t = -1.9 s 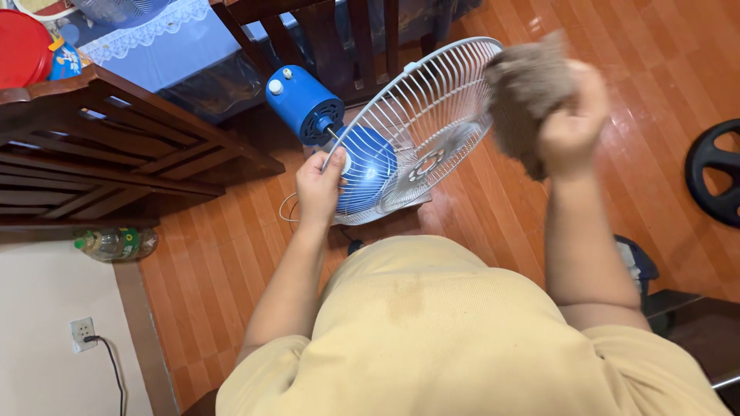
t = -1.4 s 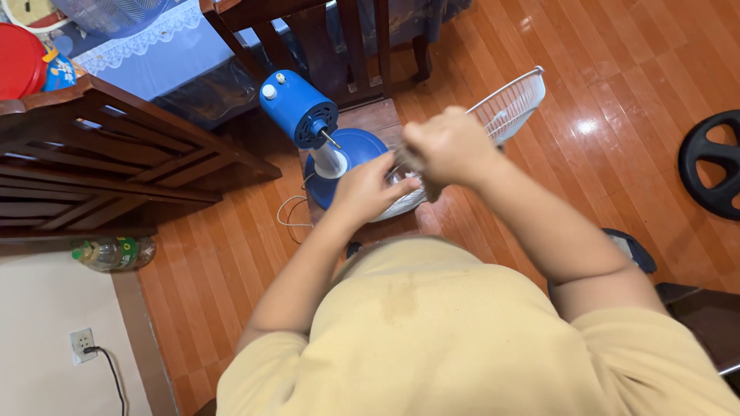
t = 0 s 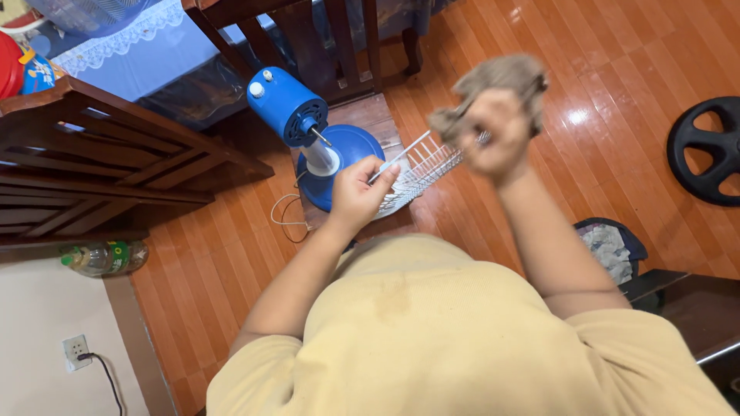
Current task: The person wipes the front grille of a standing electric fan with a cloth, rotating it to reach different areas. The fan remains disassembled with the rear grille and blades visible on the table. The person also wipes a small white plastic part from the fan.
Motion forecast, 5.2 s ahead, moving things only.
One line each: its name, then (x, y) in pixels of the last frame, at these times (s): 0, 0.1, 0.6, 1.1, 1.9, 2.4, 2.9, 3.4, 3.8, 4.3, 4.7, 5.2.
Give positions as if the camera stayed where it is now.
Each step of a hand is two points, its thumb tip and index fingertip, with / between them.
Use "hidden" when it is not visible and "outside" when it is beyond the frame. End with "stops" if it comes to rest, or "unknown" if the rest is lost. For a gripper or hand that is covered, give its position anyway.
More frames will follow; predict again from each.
white wire fan grille: (425, 164) (431, 163) (424, 154) (453, 186) (446, 149) (450, 145) (462, 124) (431, 143) (459, 173) (449, 156) (442, 168) (418, 194)
brown cloth: (499, 87) (536, 74) (530, 126) (551, 130) (572, 103) (532, 108) (526, 93) (524, 127) (519, 140) (495, 89) (470, 100) (473, 115)
left hand: (394, 174)/(389, 186) (380, 174)/(378, 187) (325, 168)/(327, 184) (429, 161)/(408, 170) (396, 162)/(394, 175) (386, 167)/(385, 185) (380, 161)/(383, 178) (330, 166)/(346, 161) (430, 205)/(432, 182) (440, 178)/(443, 164) (439, 180)/(442, 167) (433, 175)/(437, 158)
right hand: (467, 124)/(471, 121) (507, 89)/(511, 86) (527, 87)/(517, 77) (456, 140)/(462, 141) (582, 92)/(567, 89) (525, 80)/(537, 72) (563, 62)/(569, 36) (531, 69)/(539, 90) (525, 94)/(527, 112) (503, 98)/(506, 85) (453, 135)/(470, 118) (436, 149)/(438, 147)

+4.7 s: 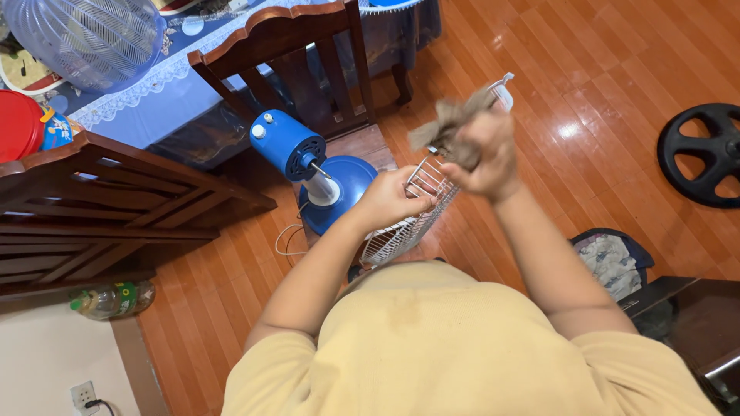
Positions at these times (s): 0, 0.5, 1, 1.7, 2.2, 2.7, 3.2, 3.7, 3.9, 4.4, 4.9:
white wire fan grille: (434, 191) (412, 216) (422, 188) (437, 97) (415, 124) (417, 126) (432, 126) (437, 117) (424, 130) (400, 127) (427, 136)
brown cloth: (453, 127) (457, 140) (455, 106) (445, 159) (414, 167) (425, 170) (500, 194) (518, 185) (526, 162) (454, 135) (449, 164)
left hand: (431, 202)/(433, 190) (425, 198)/(428, 181) (398, 205)/(397, 195) (301, 163)/(331, 170) (317, 153)/(345, 160) (332, 156)/(359, 170) (307, 181)/(350, 169) (305, 156)/(334, 163) (314, 168)/(352, 154) (335, 171)/(375, 155) (366, 178)/(390, 190)
right hand: (440, 159)/(455, 143) (425, 173)/(427, 171) (468, 122)/(468, 123) (415, 186)/(417, 160) (414, 200)/(412, 197) (421, 195)/(415, 185) (532, 156)/(509, 152) (563, 137)/(551, 128) (545, 125)/(541, 117) (447, 131)/(449, 126) (449, 145)/(454, 141)

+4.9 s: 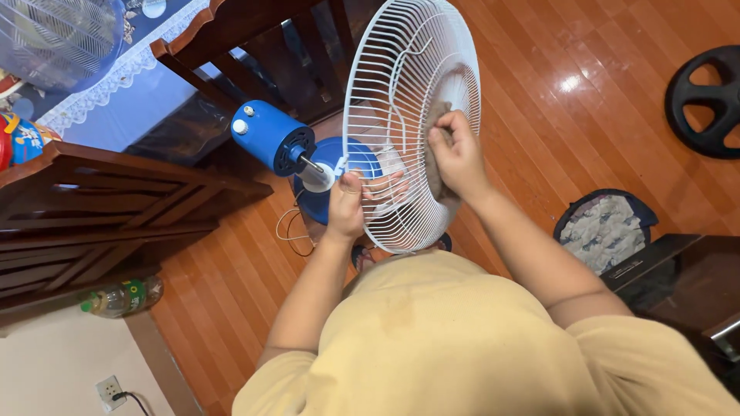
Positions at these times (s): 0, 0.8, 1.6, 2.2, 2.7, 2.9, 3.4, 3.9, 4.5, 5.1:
white wire fan grille: (410, 125) (498, 105) (511, 124) (460, 119) (503, 148) (508, 130) (492, 120) (439, 134) (446, 140) (481, 164)
brown cloth: (437, 150) (482, 171) (535, 199) (576, 155) (464, 116) (449, 108) (443, 127) (476, 103) (404, 166) (429, 132)
left hand: (350, 175)/(376, 184) (446, 221)/(446, 216) (373, 150)/(364, 124) (363, 140)/(358, 122) (387, 160)/(383, 142) (389, 156)/(384, 135) (390, 140)/(383, 123) (373, 148)/(364, 125) (349, 150)/(349, 141) (378, 156)/(376, 137)
right hand: (436, 130)/(441, 125) (548, 135)/(508, 120) (577, 207)/(576, 158) (589, 156)/(607, 136) (472, 106)/(471, 95) (461, 114)/(457, 105) (440, 152)/(435, 145) (491, 119)/(504, 91) (437, 175)/(419, 159) (426, 135)/(430, 129)

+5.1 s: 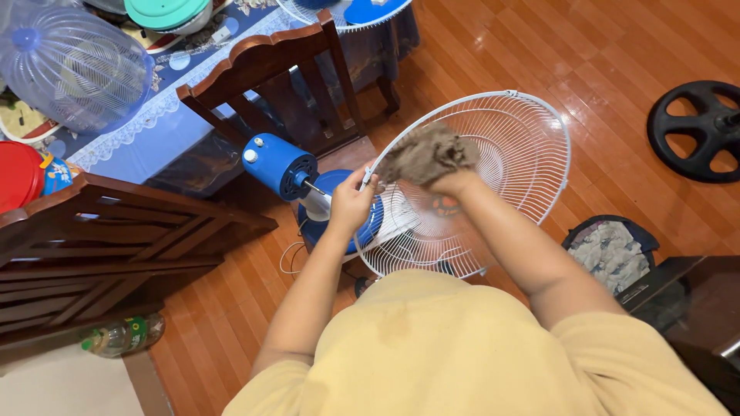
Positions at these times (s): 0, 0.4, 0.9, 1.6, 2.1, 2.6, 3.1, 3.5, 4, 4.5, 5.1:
white wire fan grille: (474, 183) (469, 185) (463, 171) (408, 130) (440, 139) (427, 134) (440, 121) (509, 109) (466, 108) (457, 120) (430, 124)
brown cloth: (425, 157) (452, 156) (461, 129) (516, 172) (541, 80) (448, 207) (431, 144) (477, 76) (422, 123) (417, 143) (437, 193)
left hand: (378, 178)/(376, 161) (384, 180)/(380, 161) (381, 174)/(375, 155) (302, 171)/(305, 157) (329, 172)/(330, 155) (328, 168)/(327, 155) (346, 166)/(341, 151) (379, 166)/(375, 148) (341, 154)/(341, 137) (343, 156)/(344, 141) (339, 148)/(331, 130)
right hand: (423, 161)/(426, 155) (421, 151)/(427, 143) (427, 137)/(431, 133) (548, 152)/(552, 152) (500, 113)/(521, 79) (443, 227)/(435, 217) (423, 189)/(419, 165) (431, 100)/(460, 73) (404, 153)/(410, 122) (391, 170)/(394, 143) (431, 220)/(414, 206)

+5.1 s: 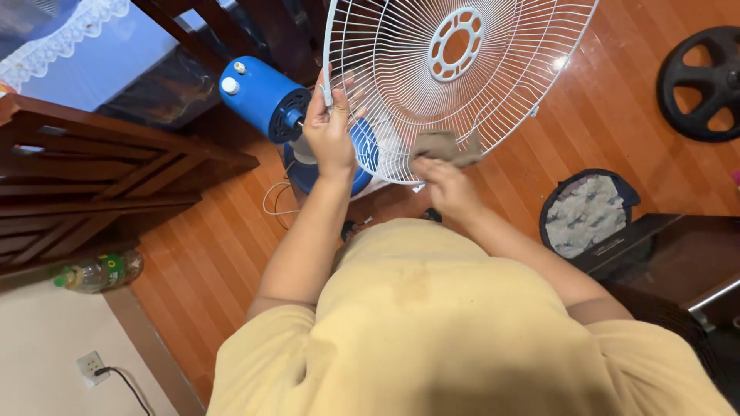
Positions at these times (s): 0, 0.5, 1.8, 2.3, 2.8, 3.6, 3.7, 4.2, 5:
white wire fan grille: (451, 64) (440, 72) (471, 100) (466, 115) (493, 95) (516, 94) (500, 99) (499, 60) (508, 111)
brown cloth: (445, 148) (493, 125) (562, 157) (545, 204) (467, 97) (456, 80) (528, 45) (445, 119) (582, 197)
left hand: (338, 89)/(328, 65) (319, 104)/(315, 82) (345, 107)/(336, 87) (351, 95)/(354, 90) (390, 101)/(383, 85) (406, 118)/(397, 96) (410, 121)/(400, 98) (419, 116)/(406, 88) (353, 97)/(387, 103)
right hand: (436, 177)/(418, 161) (514, 148)/(508, 140) (565, 142)/(560, 148) (534, 191)/(550, 200) (471, 140)/(478, 127) (448, 113)/(461, 84) (509, 70)/(538, 52) (469, 123)/(439, 108) (646, 164)/(619, 142)

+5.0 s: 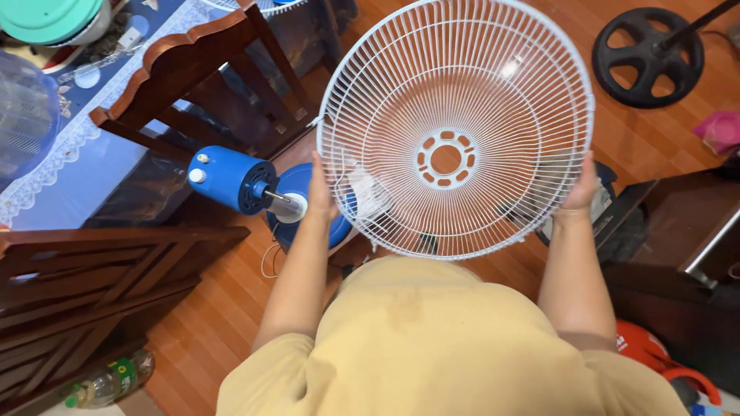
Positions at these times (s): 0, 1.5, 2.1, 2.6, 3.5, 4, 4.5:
white wire fan grille: (453, 133) (397, 130) (390, 134) (403, 134) (408, 110) (435, 149) (431, 135)
brown cloth: (543, 194) (403, 172) (439, 106) (489, 113) (465, 167) (480, 144) (473, 130)
left hand: (313, 152)/(346, 150) (322, 160)/(352, 163) (341, 171)/(362, 174) (398, 224)/(385, 221) (440, 153)/(437, 138) (415, 159)/(433, 154) (416, 190)/(423, 185)
right hand: (588, 152)/(560, 138) (411, 177)/(410, 169) (410, 131)/(416, 106) (496, 92)/(451, 88) (443, 173)/(465, 140) (468, 151)/(467, 137) (452, 136)/(465, 117)

